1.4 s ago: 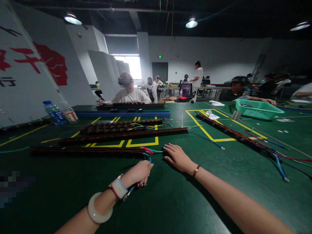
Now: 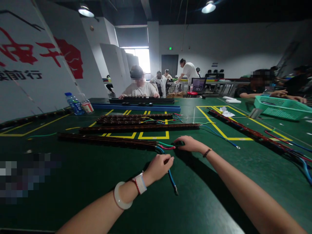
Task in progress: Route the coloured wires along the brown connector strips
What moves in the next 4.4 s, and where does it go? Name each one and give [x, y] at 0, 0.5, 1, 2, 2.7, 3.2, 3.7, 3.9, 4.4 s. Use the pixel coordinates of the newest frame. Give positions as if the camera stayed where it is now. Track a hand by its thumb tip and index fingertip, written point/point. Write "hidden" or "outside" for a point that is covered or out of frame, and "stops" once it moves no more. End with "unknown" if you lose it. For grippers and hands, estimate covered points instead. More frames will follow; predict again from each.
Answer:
brown connector strip with coloured wires: [109, 141] [109, 142] [108, 141] [131, 134] [134, 133] [133, 133] [133, 132] [130, 131] [130, 131]
left hand: [174, 158]/[168, 167] [179, 179]/[173, 181] [185, 211]/[176, 200] [169, 161]/[169, 155] [110, 128]/[93, 130] [105, 128]/[91, 131] [104, 125]/[92, 128] [112, 127]/[97, 123] [134, 145]/[131, 130]
right hand: [179, 148]/[175, 143] [165, 143]/[158, 136] [148, 151]/[150, 140] [172, 135]/[176, 128] [167, 128]/[172, 121] [168, 124]/[170, 126] [165, 128]/[165, 125] [179, 164]/[174, 164] [270, 146]/[279, 141]

